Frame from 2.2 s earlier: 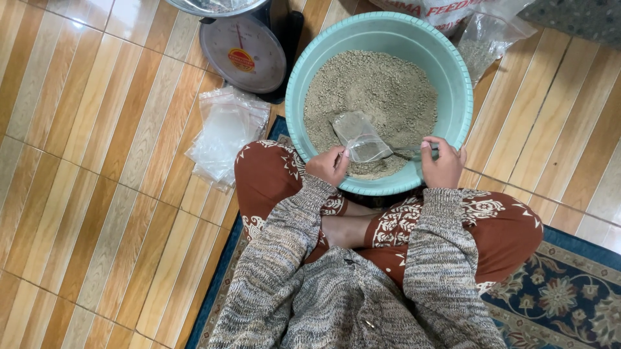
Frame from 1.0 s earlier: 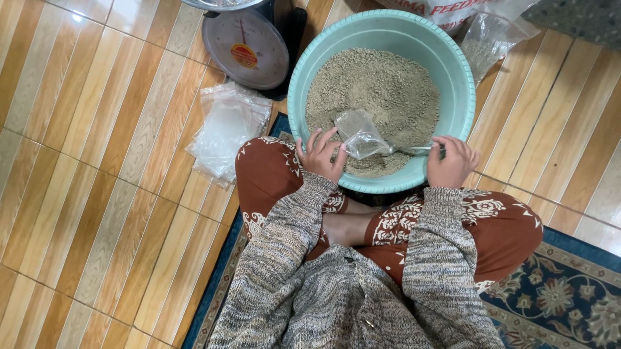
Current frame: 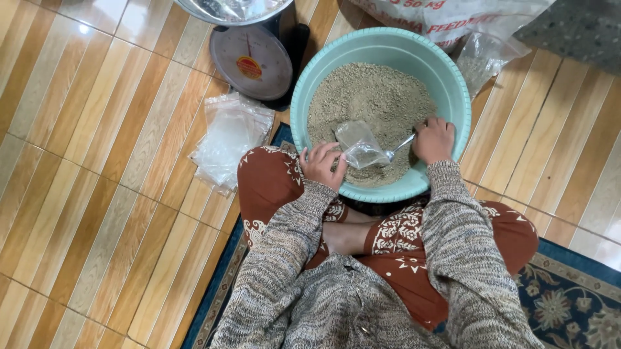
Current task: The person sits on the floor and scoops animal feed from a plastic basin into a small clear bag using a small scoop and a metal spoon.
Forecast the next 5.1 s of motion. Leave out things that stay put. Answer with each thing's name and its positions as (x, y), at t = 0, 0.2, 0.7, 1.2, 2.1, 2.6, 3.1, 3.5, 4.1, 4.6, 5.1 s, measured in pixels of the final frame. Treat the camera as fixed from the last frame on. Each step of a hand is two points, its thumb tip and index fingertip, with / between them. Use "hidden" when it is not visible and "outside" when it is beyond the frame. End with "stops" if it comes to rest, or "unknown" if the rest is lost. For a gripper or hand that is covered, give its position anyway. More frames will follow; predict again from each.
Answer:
small clear plastic bag: (360, 143) (361, 145) (360, 144) (360, 142) (366, 127) (364, 128) (373, 118) (371, 131) (368, 130) (368, 129) (363, 129)
metal spoon: (400, 147) (399, 154) (400, 150) (395, 157) (405, 147) (407, 151) (405, 152) (401, 169) (399, 159) (384, 151) hidden
left hand: (345, 153)/(342, 154) (345, 154)/(343, 155) (344, 154)/(343, 154) (344, 152)/(342, 152) (348, 110)/(348, 111) (349, 112)/(349, 112) (358, 116)/(356, 118) (360, 147)/(357, 144) (359, 150)/(358, 151) (354, 143)/(357, 143) (364, 153)/(367, 154)
right hand: (416, 137)/(419, 129) (412, 145)/(418, 140) (415, 144)/(413, 134) (411, 149)/(414, 149) (419, 147)/(419, 145) (418, 153)/(422, 151) (415, 157)/(417, 154) (417, 172)/(419, 170) (414, 163)/(420, 162) (396, 150)/(402, 153) (387, 144)/(387, 141)

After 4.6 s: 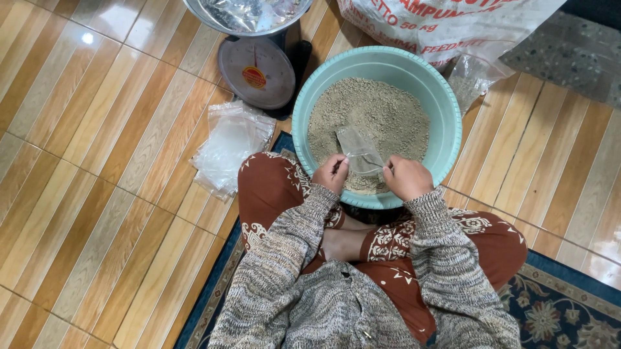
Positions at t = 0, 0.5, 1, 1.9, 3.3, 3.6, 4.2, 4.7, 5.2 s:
metal spoon: (375, 171) hidden hidden hidden (395, 171) (395, 172) (398, 176) (398, 171) (394, 167)
left hand: (346, 162)/(349, 162) (355, 172)/(358, 173) (351, 169)/(352, 169) (348, 167)/(349, 169) (340, 164)/(344, 166) (341, 165)/(345, 166) (337, 164)/(343, 166) (341, 170)/(342, 171) (346, 176)/(348, 176)
right hand: (386, 170)/(391, 173) (377, 164)/(377, 162) (376, 162)/(373, 155) (370, 165)/(368, 161) (407, 161)/(402, 166) (410, 158)/(401, 163) (428, 154)/(415, 164) (437, 156)/(423, 163) (363, 171)/(360, 166)

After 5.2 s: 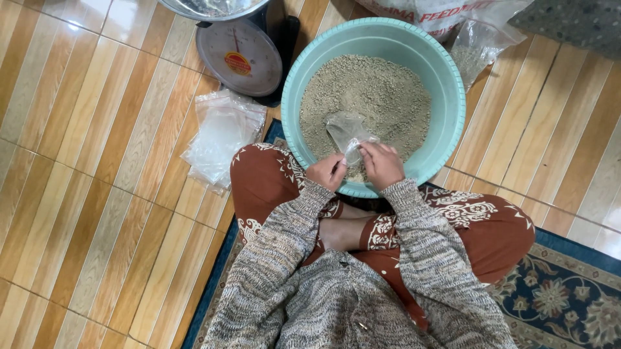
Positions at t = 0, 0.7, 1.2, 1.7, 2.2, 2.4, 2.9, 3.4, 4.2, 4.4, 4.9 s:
metal spoon: (395, 145) (389, 139) (407, 129) (391, 148) (395, 152) (403, 153) (420, 149) (405, 158) (388, 151) (383, 149) (418, 144)
right hand: (363, 150)/(360, 145) (425, 131)/(411, 131) (421, 128)/(416, 127) (402, 139)/(393, 139) (414, 141)/(402, 143) (430, 140)/(417, 142) (458, 137)/(442, 139) (439, 139)/(426, 143) (386, 141)/(379, 143) (430, 135)/(409, 144) (455, 130)/(439, 146)

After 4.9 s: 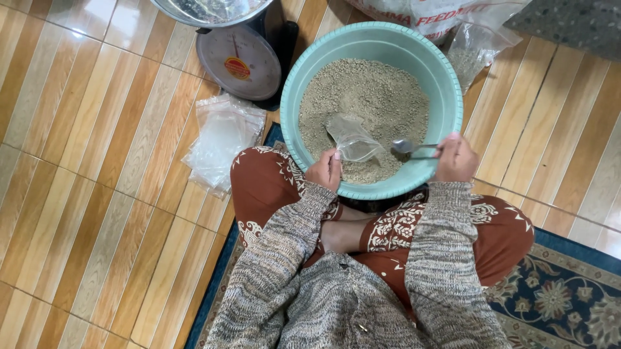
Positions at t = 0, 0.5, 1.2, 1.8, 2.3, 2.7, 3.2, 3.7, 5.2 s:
metal spoon: (417, 146) (386, 161) (395, 156) (399, 166) (383, 158) (411, 159) (405, 161) (384, 157) (388, 164)
right hand: (454, 133)/(439, 148) (398, 145)/(392, 160) (433, 139)/(413, 147) (442, 138)/(423, 151) (427, 133)/(410, 151) (450, 130)/(430, 148) (439, 133)/(429, 152) (392, 143)/(391, 156) (427, 134)/(410, 146)

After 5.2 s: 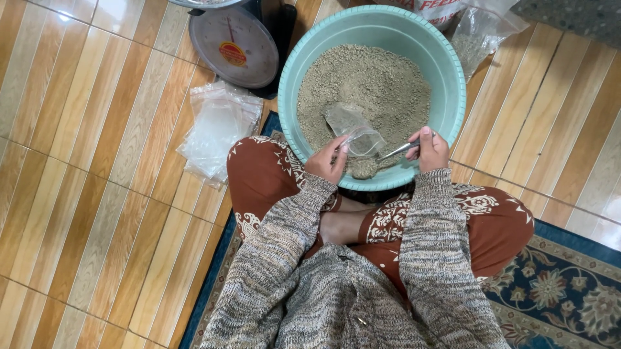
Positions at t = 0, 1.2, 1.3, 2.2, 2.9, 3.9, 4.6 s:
left hand: (345, 146)/(345, 135) (343, 148)/(345, 138) (342, 146)/(345, 136) (341, 149)/(349, 141) (338, 148)/(344, 141) (346, 156)/(350, 152) (345, 156)/(348, 152)
right hand: (430, 126)/(412, 138) (448, 128)/(429, 136) (442, 128)/(424, 135) (378, 143)/(375, 141) (375, 142)/(372, 136) (366, 152)/(365, 147) (367, 149)/(364, 142)

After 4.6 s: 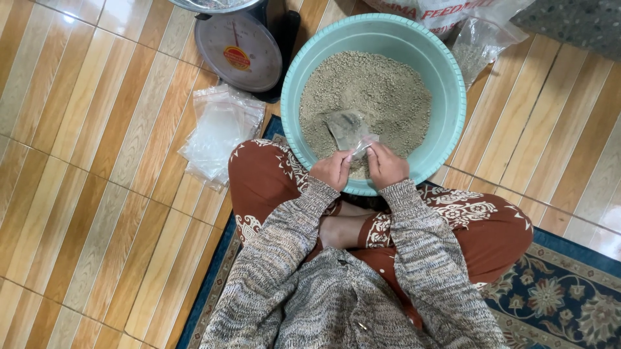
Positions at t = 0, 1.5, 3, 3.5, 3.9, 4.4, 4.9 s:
small clear plastic bag: (350, 133) (353, 133) (360, 134) (361, 132) (361, 133) (364, 134) (362, 129)
metal spoon: hidden hidden hidden hidden hidden (457, 124) (402, 143)
left hand: (347, 157)/(350, 153) (347, 156)/(346, 156) (344, 154)/(345, 151) (339, 151)/(342, 149) (344, 148)/(339, 142) (343, 154)/(340, 150) (343, 140)/(342, 140)
right hand: (368, 150)/(366, 144) (368, 155)/(365, 150) (383, 148)/(377, 143) (386, 147)/(379, 143) (402, 144)/(391, 140) (516, 149)/(495, 140) (423, 136)/(415, 141)

